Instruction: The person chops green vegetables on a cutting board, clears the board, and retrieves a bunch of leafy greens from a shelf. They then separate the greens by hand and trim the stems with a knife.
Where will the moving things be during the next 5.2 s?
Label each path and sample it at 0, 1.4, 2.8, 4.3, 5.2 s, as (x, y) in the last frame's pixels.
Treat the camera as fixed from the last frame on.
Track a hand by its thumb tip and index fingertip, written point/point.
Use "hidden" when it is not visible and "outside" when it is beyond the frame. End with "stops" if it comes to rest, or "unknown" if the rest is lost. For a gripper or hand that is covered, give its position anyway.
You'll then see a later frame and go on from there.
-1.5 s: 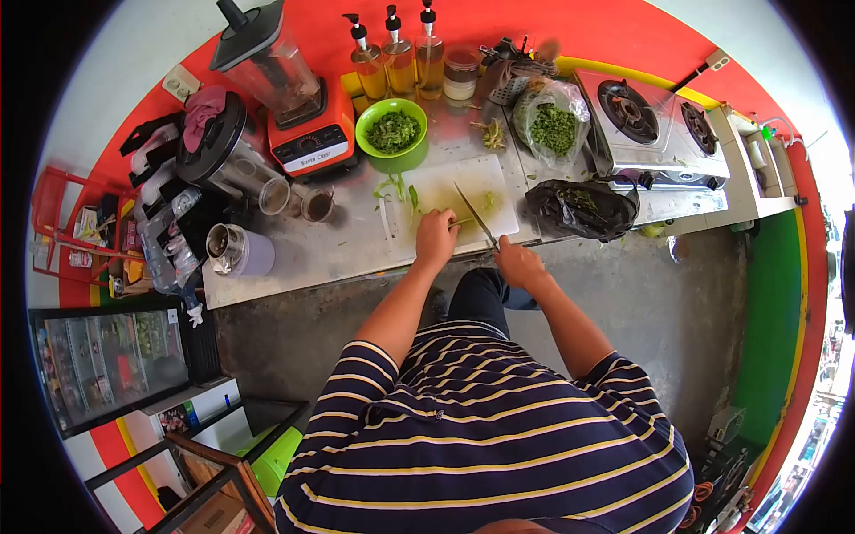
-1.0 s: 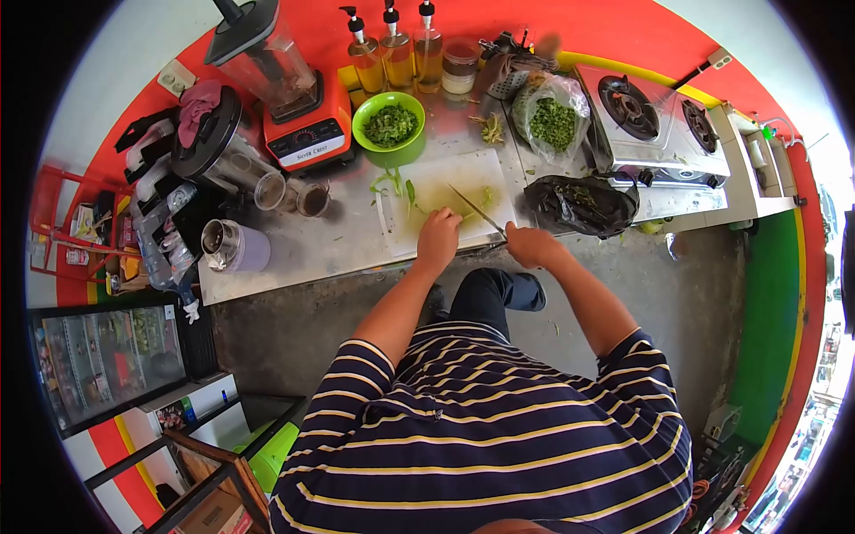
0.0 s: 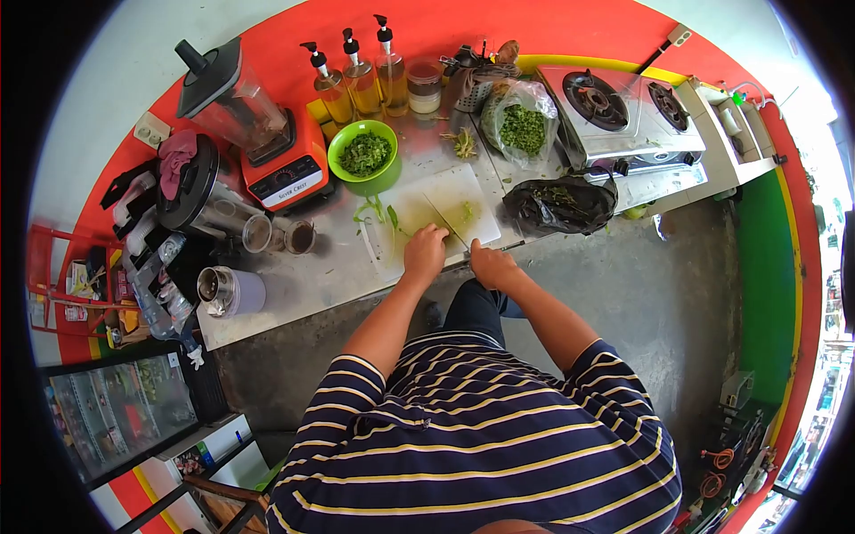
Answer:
right hand: (484, 268)/(483, 251) (492, 263)/(486, 243) (485, 266)/(484, 250) (474, 264)/(476, 255) (460, 269)/(466, 257)

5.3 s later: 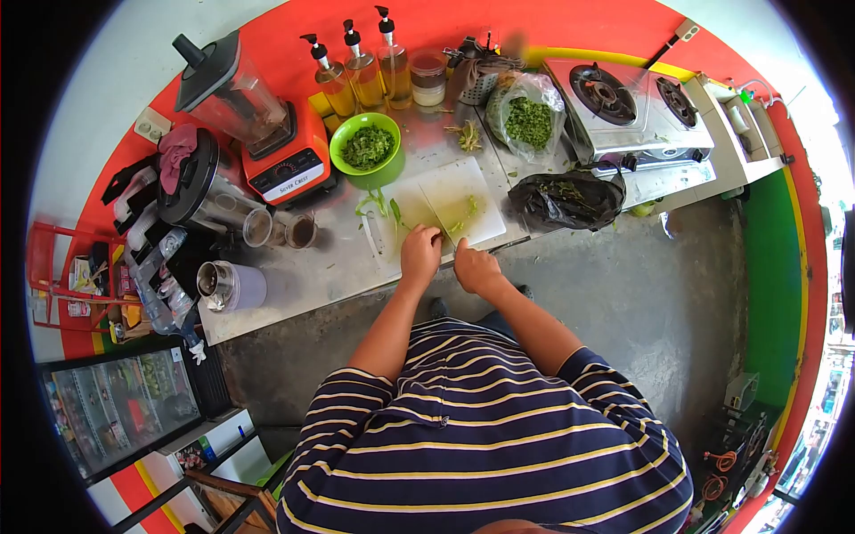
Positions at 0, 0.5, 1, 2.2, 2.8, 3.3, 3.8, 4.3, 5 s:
kitchen knife: (440, 219) (437, 220) (437, 224) (453, 238) (448, 238) (445, 234) (443, 234) (440, 232) (434, 233)
right hand: (465, 264)/(470, 251) (462, 260)/(466, 246) (456, 264)/(465, 254) (483, 263)/(484, 251) (486, 266)/(481, 250) (484, 260)/(479, 245) (484, 265)/(479, 248) (477, 258)/(474, 243) (476, 261)/(471, 242)

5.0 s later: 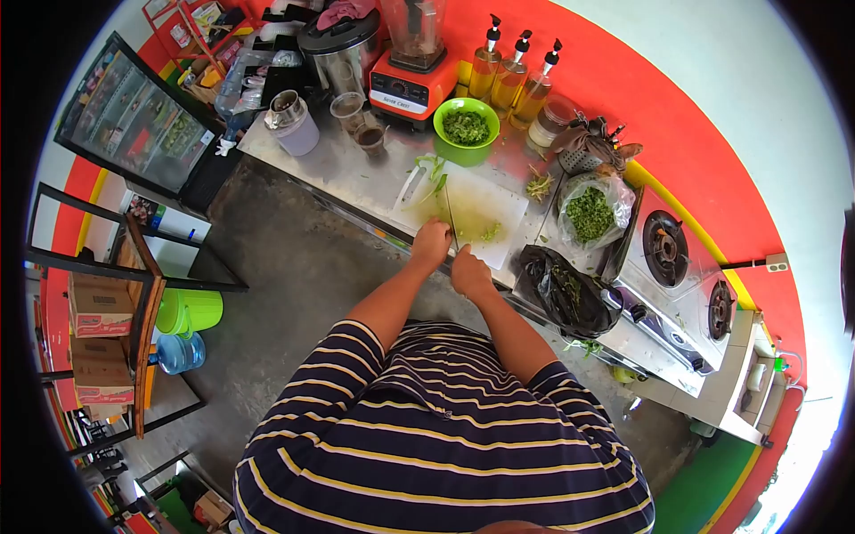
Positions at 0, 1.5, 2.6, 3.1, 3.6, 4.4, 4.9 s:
kitchen knife: (452, 222) (450, 238) (476, 222) (474, 215) (472, 218) (468, 219) (466, 213)
thin green vegetable stalk: hidden (422, 196) (458, 229) stops
left hand: (447, 231)/(447, 231) (406, 207)/(403, 205) (441, 228)/(453, 226) stops
right hand: (460, 268)/(469, 253) (463, 271)/(470, 273) (463, 257)/(474, 262) (463, 257)/(476, 252) (464, 253)/(477, 251) (453, 260)/(468, 258) (458, 258)/(473, 249)

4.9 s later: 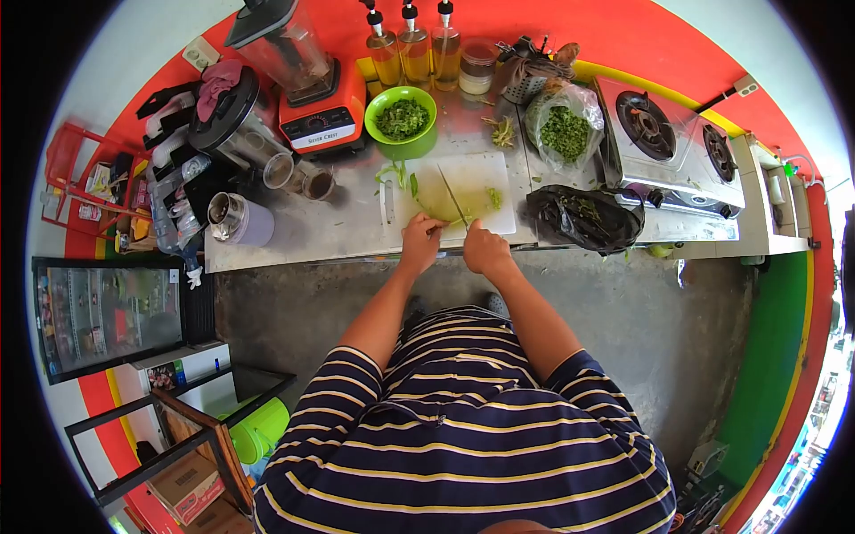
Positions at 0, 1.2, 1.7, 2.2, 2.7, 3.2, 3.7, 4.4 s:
kitchen knife: (454, 200) (474, 198) (469, 197) (467, 198) (463, 197) (458, 196) (462, 205) (457, 207)
thin green vegetable stalk: (450, 223) (469, 213) (465, 217) stops
left hand: (441, 228)/(447, 221) (461, 215)/(464, 214) (455, 216)/(461, 214) (454, 220)/(434, 206) (457, 221)/(397, 191) stops
right hand: (473, 245)/(481, 229) (489, 238)/(497, 230) (483, 241)/(491, 227) (481, 239)/(489, 229) (481, 238)/(489, 227) (471, 245)/(481, 223) (485, 254)/(490, 230) (482, 262)/(486, 239)

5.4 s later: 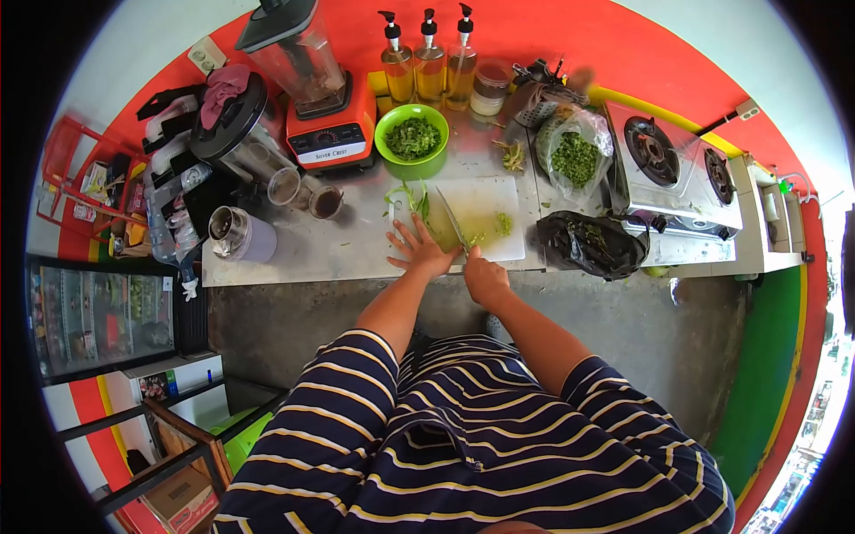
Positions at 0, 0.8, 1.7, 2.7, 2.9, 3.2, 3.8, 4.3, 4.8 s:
kitchen knife: (453, 222) (459, 233) (457, 226) (490, 219) (502, 214) (490, 221) (474, 226) (471, 227) (467, 224)
broad green vegetable piece: (425, 207) (425, 207) (425, 207) (425, 204) (441, 221) (471, 234) (469, 239) stops
right hand: (476, 269)/(478, 259) (479, 275)/(483, 260) (475, 274)/(481, 256) (498, 259)/(503, 255) (505, 256)/(510, 252) (500, 261)/(505, 260) (479, 263)/(494, 260) stops

